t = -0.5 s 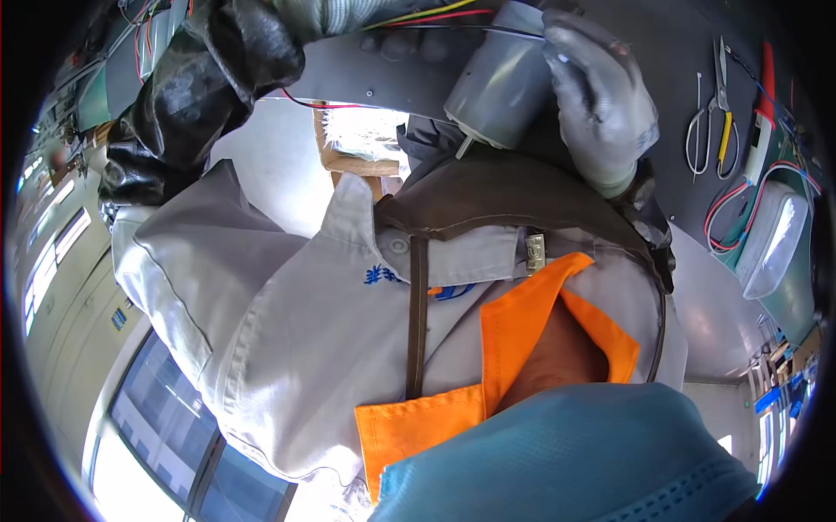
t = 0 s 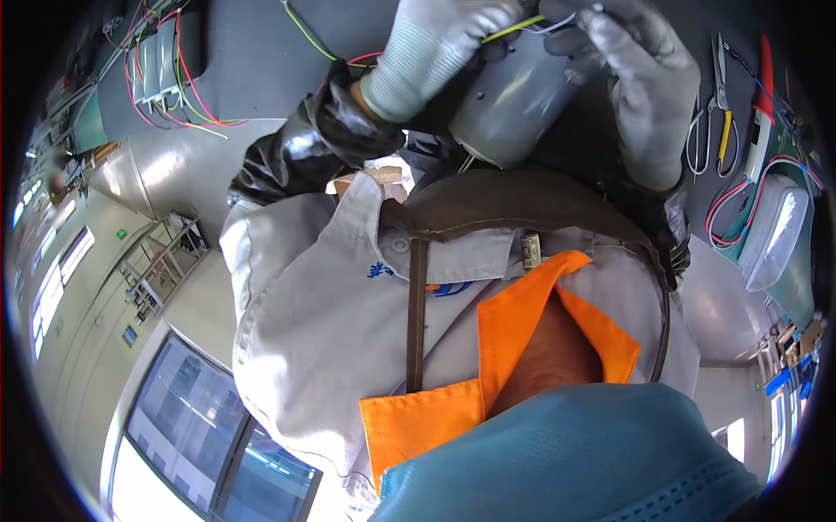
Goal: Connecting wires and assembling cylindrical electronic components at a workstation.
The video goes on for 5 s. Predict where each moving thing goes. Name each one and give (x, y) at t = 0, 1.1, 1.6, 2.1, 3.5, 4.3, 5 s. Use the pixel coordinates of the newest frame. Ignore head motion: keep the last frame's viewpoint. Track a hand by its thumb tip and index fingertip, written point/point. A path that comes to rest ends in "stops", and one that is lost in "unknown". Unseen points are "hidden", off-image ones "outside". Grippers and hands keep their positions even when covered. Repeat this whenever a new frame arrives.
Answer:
gray cylindrical motor with wires: (512, 98) (593, 126) (540, 148) (544, 123) (525, 128) outside hidden
scissors with a yellow handle: (717, 107) (717, 107) (717, 107) (717, 107) (663, 134) (734, 149) (734, 149)
blue test lead with alligator clip: (771, 97) (771, 97) (771, 97) (771, 97) (771, 97) (771, 97) (708, 90)
white zip tie: (555, 26) (630, 52) hidden hidden hidden hidden hidden
left hand: (512, 9)/(518, 3) (588, 54)/(603, 20) (574, 87)/(568, 65) (527, 60)/(545, 32) outside outside (437, 151)/(448, 144)
right hand: (585, 16)/outside (673, 53)/(670, 48) (668, 35)/(626, 27) outside (642, 146)/(669, 96) outside (673, 104)/(664, 91)

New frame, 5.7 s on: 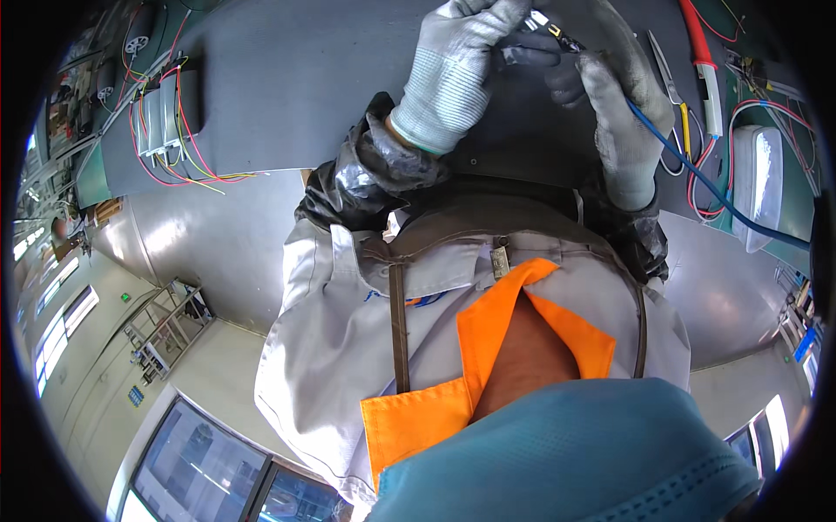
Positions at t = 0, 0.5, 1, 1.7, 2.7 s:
red and white test probe: (704, 65) (704, 65) outside (697, 42) hidden
blue test lead with alligator clip: (679, 157) (669, 116) (679, 147) (707, 127) hidden
left hand: outside/(541, 7) (501, 1)/(538, 9) (523, 24)/(547, 23) outside outside
right hand: (585, 64)/(592, 14) (605, 62)/(623, 7) outside (703, 93)/(709, 53) unknown

